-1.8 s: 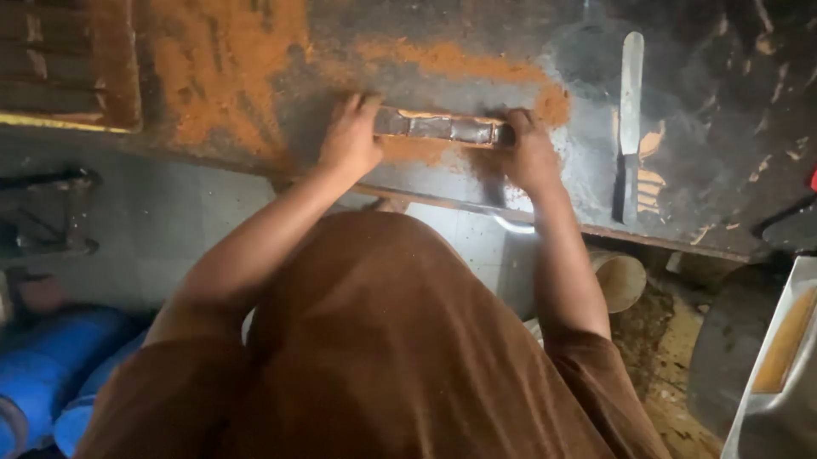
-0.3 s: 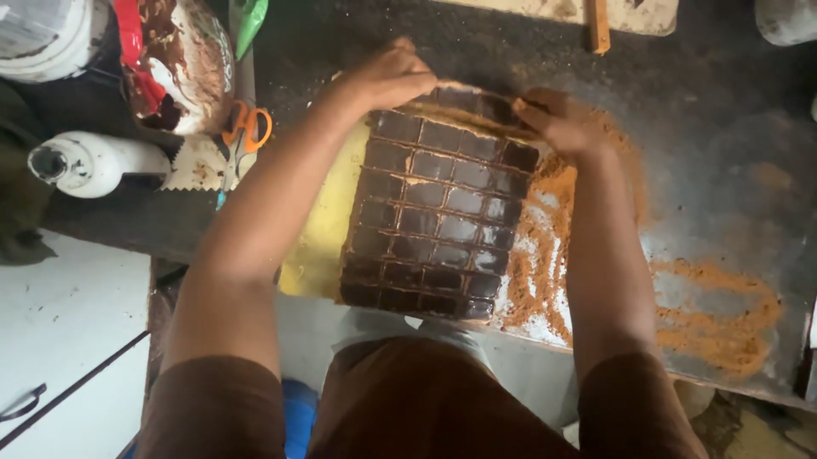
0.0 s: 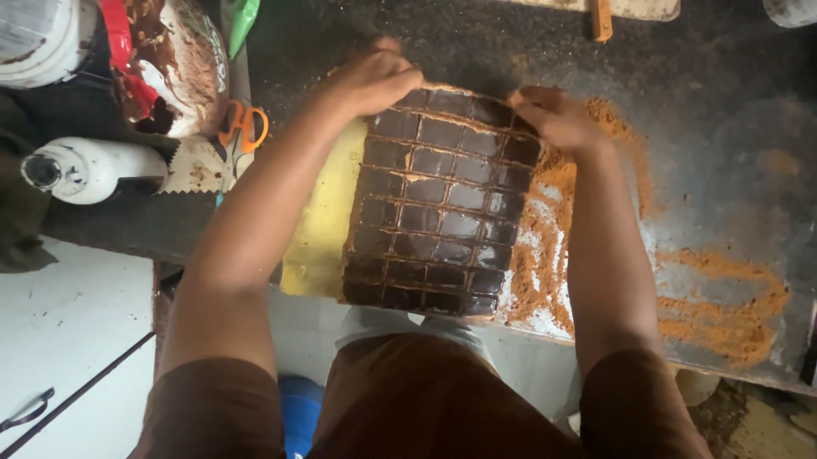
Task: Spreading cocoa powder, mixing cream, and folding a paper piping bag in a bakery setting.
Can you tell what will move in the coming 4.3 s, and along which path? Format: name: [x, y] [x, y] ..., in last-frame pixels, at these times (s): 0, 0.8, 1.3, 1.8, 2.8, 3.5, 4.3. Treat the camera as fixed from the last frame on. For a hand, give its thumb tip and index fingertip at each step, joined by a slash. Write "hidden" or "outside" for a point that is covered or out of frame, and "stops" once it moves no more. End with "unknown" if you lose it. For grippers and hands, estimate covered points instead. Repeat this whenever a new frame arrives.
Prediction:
chocolate cake strip: [465, 106] [461, 104] [458, 111] [451, 141] [438, 199] [492, 128] hidden
left hand: [416, 89]/[408, 89] [365, 90]/[391, 52] [358, 164]/[356, 110] [348, 195]/[355, 147] [327, 261]/[327, 202] [348, 166]/[360, 122] [355, 117]/[361, 71]
right hand: [517, 101]/[523, 91] [573, 134]/[561, 93] [526, 160]/[547, 136] [536, 240]/[543, 199] [506, 235]/[522, 223] [537, 182]/[556, 170] [543, 130]/[564, 107]

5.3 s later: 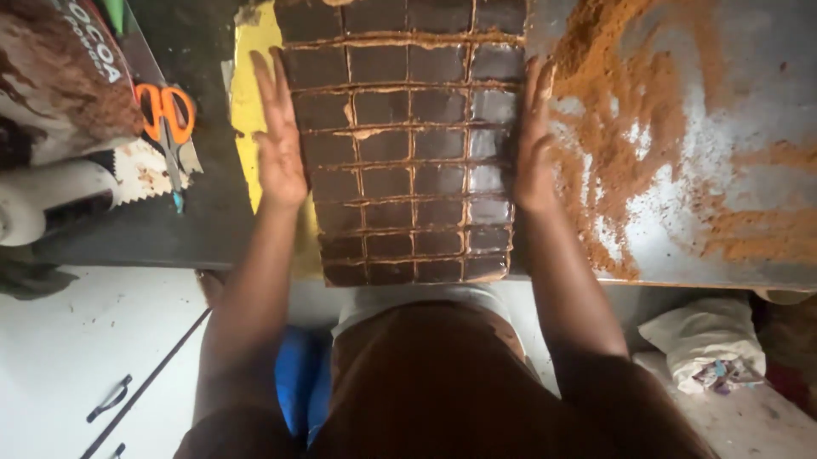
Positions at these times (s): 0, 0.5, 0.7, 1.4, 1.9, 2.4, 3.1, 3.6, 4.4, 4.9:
sliced chocolate cake on yellow board: [406, 140] [413, 156] [409, 163] [414, 172] [387, 151] stops
left hand: [256, 135]/[253, 62] [276, 191]/[276, 122] [266, 216]/[262, 143] [288, 298]/[288, 213] [622, 304]/[634, 241] [735, 194]/[722, 139] [644, 219]/[611, 172] [660, 230]/[629, 175] [740, 83]/[731, 50] [755, 117]/[750, 57]
right hand: [529, 95]/[539, 69] [549, 153]/[540, 130] [509, 180]/[536, 149] [551, 281]/[550, 214] [628, 272]/[627, 234] outside outside [729, 188]/[774, 150] [791, 142]/[747, 94] [813, 130]/[794, 66]

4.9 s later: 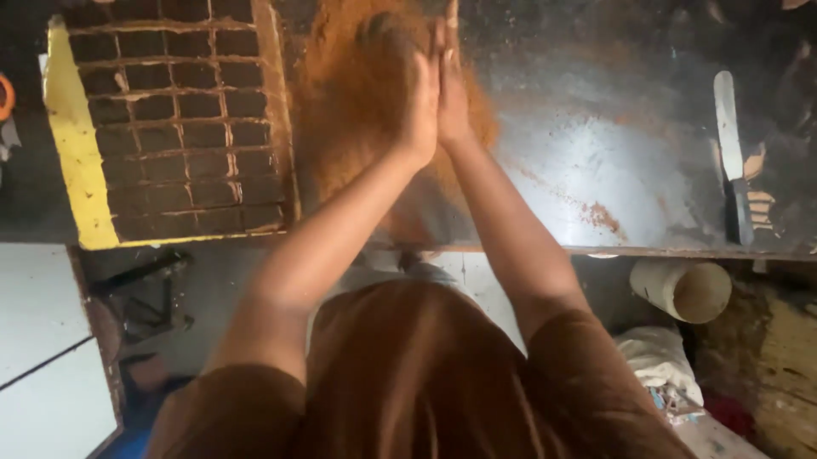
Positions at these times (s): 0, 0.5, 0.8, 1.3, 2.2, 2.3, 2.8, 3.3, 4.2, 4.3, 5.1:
sliced chocolate cake on yellow board: [172, 121] [172, 121] [172, 121] [172, 121] [179, 108] [173, 101] [183, 102] [383, 179] [561, 151] [557, 147] [555, 146]
black-handled palette knife: [731, 158] [731, 158] [731, 158] [731, 158] [731, 158] [731, 158] [731, 158] [731, 158] [731, 158] [724, 148] [738, 202]
left hand: [407, 55]/[424, 28] [405, 58]/[416, 34] [420, 73]/[428, 57] [304, 237]/[291, 220] [29, 148]/[41, 159] [46, 131]/[58, 148] [39, 121]/[39, 115] [233, 145]/[239, 130] [485, 160]/[483, 157] [481, 163]/[479, 159] [500, 203]/[492, 189]
right hand: [448, 62]/[438, 25] [413, 82]/[428, 36] [440, 76]/[442, 46] [401, 178]/[383, 147] [327, 147]/[321, 154] [295, 135]/[288, 138] [304, 135]/[305, 130] [512, 252]/[479, 224] [707, 171]/[652, 183] [699, 176]/[682, 190] [724, 246]/[721, 239]

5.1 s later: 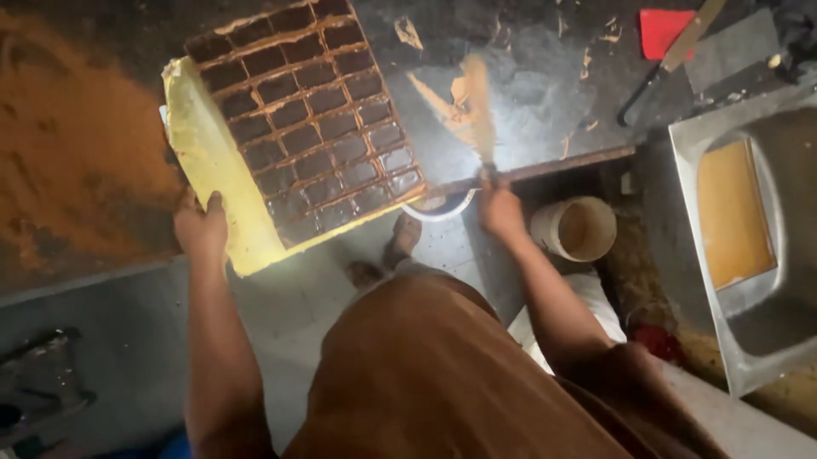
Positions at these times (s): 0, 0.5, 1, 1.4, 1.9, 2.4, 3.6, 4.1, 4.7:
black-handled palette knife: [483, 134] [572, 121] outside outside [558, 76] [591, 89] [520, 76] [496, 101] [499, 114]
lump of light brown cream: hidden hidden hidden outside [513, 18] [511, 68] [499, 58] [508, 55] [499, 63]
left hand: [212, 195]/[202, 183] [219, 199]/[209, 202] [268, 169]/[233, 160] [358, 160]/[328, 138] [421, 142]/[381, 104] [414, 193]/[383, 153] [441, 184]/[406, 133] [435, 182]/[400, 140] [465, 148]/[428, 104]
right hand: [486, 180]/[496, 175] [569, 174]/[571, 151] [563, 3]/[559, 20] outside [583, 115]/[573, 112] [610, 136]/[607, 115] [538, 120]/[532, 94] [511, 110]/[515, 111] [538, 114]/[537, 117]

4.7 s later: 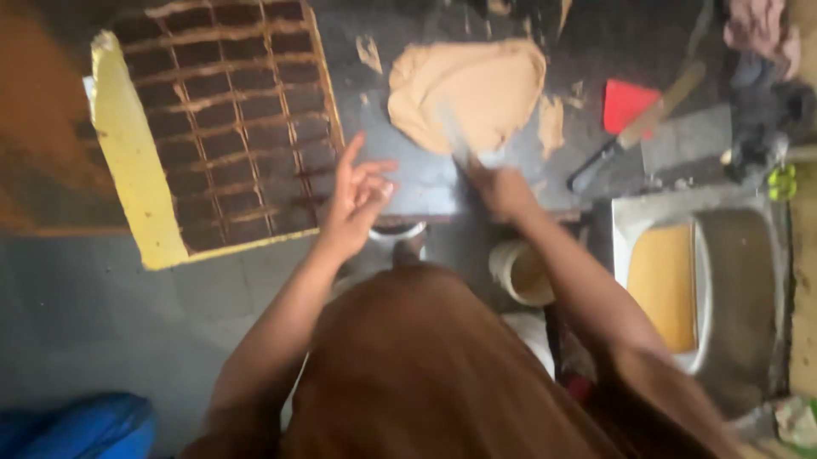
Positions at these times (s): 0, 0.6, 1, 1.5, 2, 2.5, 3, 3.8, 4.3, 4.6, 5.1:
black-handled palette knife: [460, 143] [432, 125] [436, 136] [469, 138] [540, 112] [448, 144] [472, 116] [431, 99] [480, 184] [500, 136] [513, 167]
lump of light brown cream: [466, 92] [472, 90] [465, 83] [470, 103] [463, 91] [439, 104] [461, 83] [406, 79] [452, 143] [462, 110] [475, 109]
left hand: [385, 183]/[355, 130] [346, 160]/[310, 111] [299, 196]/[271, 149] [313, 205]/[293, 155] [346, 195]/[331, 153] [352, 193]/[338, 146] [321, 201]/[305, 157] [327, 209]/[321, 175] [307, 208]/[302, 174] [336, 207]/[334, 170] [338, 225]/[342, 184]
right hand: [495, 151]/[496, 154] [473, 150]/[470, 141] [458, 164]/[463, 164] [486, 169]/[484, 152] [529, 146]/[533, 146] [463, 174]/[473, 174] [489, 157]/[487, 149] [448, 129]/[452, 123] [505, 208]/[501, 206] [537, 164]/[522, 140] [503, 197]/[514, 196]

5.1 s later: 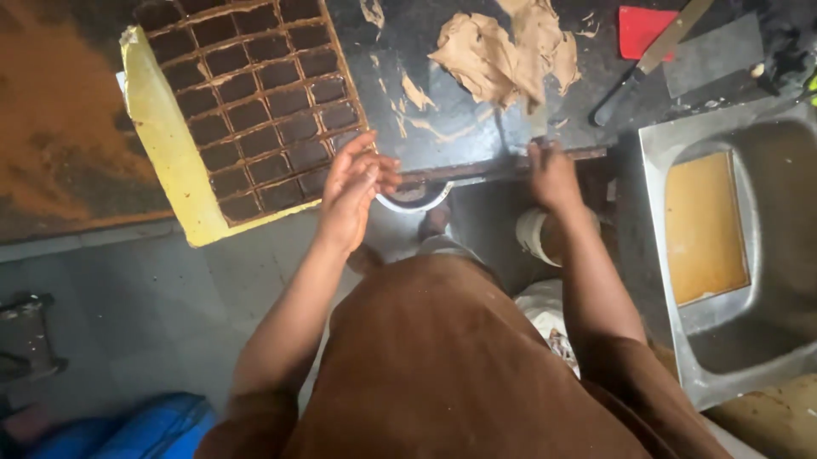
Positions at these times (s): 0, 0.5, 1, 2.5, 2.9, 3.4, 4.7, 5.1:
black-handled palette knife: [536, 112] [456, 119] [500, 114] [448, 130] [487, 112] [480, 145] hidden hidden
lump of light brown cream: [492, 57] [432, 85] [470, 77] [467, 78] [466, 72] [449, 101] hidden hidden
left hand: [373, 168]/[372, 131] [415, 156]/[413, 116] [421, 153]/[419, 114] [377, 160]/[377, 125] [373, 157]/[372, 127] [354, 157]/[350, 127] [237, 390]/[219, 373] outside
right hand: [529, 144]/[540, 143] [469, 152]/[474, 152] [541, 158]/[523, 122] [498, 182]/[496, 153] [496, 141]/[498, 142] [501, 197]/[499, 184] [261, 316]/[242, 310] outside

